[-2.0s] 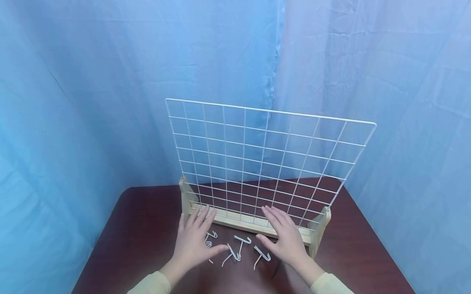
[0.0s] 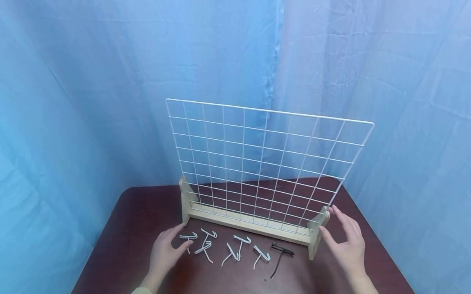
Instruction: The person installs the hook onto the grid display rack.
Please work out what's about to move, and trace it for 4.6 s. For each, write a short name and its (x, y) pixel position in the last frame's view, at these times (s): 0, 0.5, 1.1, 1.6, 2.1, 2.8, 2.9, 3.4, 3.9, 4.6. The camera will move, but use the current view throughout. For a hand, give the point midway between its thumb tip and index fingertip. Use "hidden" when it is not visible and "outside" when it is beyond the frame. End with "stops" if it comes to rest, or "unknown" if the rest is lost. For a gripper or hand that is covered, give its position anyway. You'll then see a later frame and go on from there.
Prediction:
left hand: (192, 231) (191, 237) (193, 241) (194, 243) (195, 244) (193, 243) (192, 243) (190, 242) (187, 242) (184, 239)

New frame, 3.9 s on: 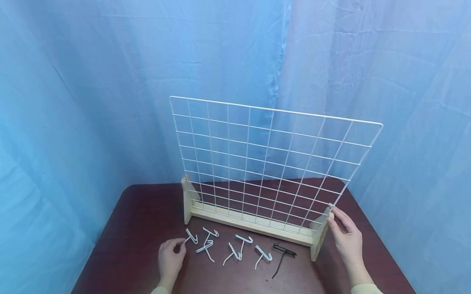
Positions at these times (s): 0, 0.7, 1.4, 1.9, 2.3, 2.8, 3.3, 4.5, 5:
white metal hook: (190, 238) (188, 236) (190, 231) (194, 222) (198, 214) (204, 203) (205, 194) (203, 165) (201, 156)
left hand: (188, 241) (186, 238) (187, 232) (191, 222) (195, 214) (200, 205) (202, 197) (199, 168) (197, 160)

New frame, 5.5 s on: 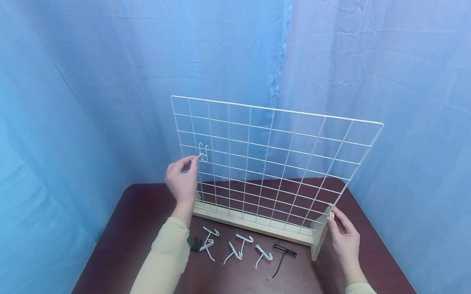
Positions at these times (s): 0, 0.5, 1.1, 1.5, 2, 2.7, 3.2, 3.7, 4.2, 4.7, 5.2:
left hand: (198, 156) (201, 158) (202, 160) (203, 166) (205, 178) (207, 201) (207, 212) (211, 226) (222, 240) (231, 248) (234, 251)

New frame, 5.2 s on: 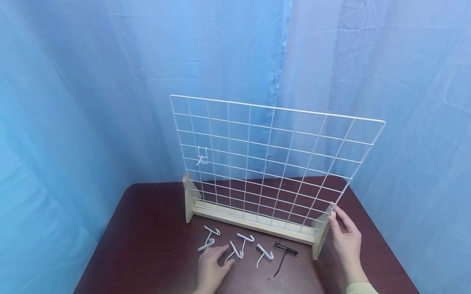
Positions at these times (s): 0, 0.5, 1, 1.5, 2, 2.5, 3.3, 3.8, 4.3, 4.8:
white metal hook: (235, 252) (235, 252) (235, 252) (235, 252) (236, 253) (234, 246) (232, 234) (230, 224) (227, 210) (227, 201)
left hand: (235, 251) (235, 252) (236, 254) (236, 255) (236, 253) (235, 246) (233, 233) (229, 223) (225, 210) (225, 201)

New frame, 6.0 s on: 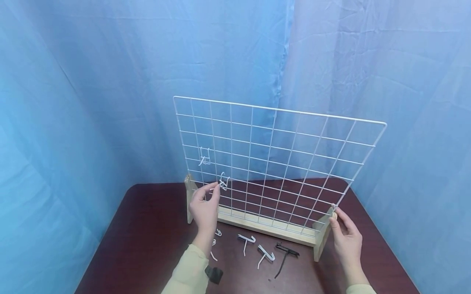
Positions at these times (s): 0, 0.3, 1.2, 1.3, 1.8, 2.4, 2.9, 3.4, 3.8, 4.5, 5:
white metal hook: (223, 183) (224, 179) (220, 161) stops
left hand: (222, 184) (222, 179) (219, 164) (220, 162) (220, 159) (223, 163) (224, 165) (229, 181) (230, 190) (236, 209) (239, 222)

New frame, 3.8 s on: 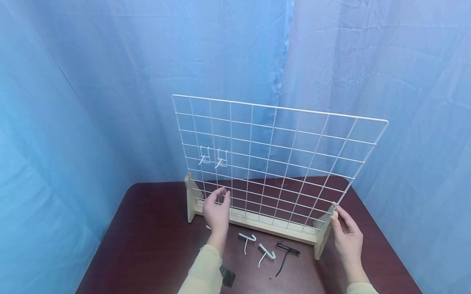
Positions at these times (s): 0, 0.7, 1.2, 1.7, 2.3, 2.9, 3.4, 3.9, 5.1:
left hand: (230, 189) (236, 208) (240, 221) (243, 228) (252, 237) (260, 246) (265, 251) (266, 255) (265, 257)

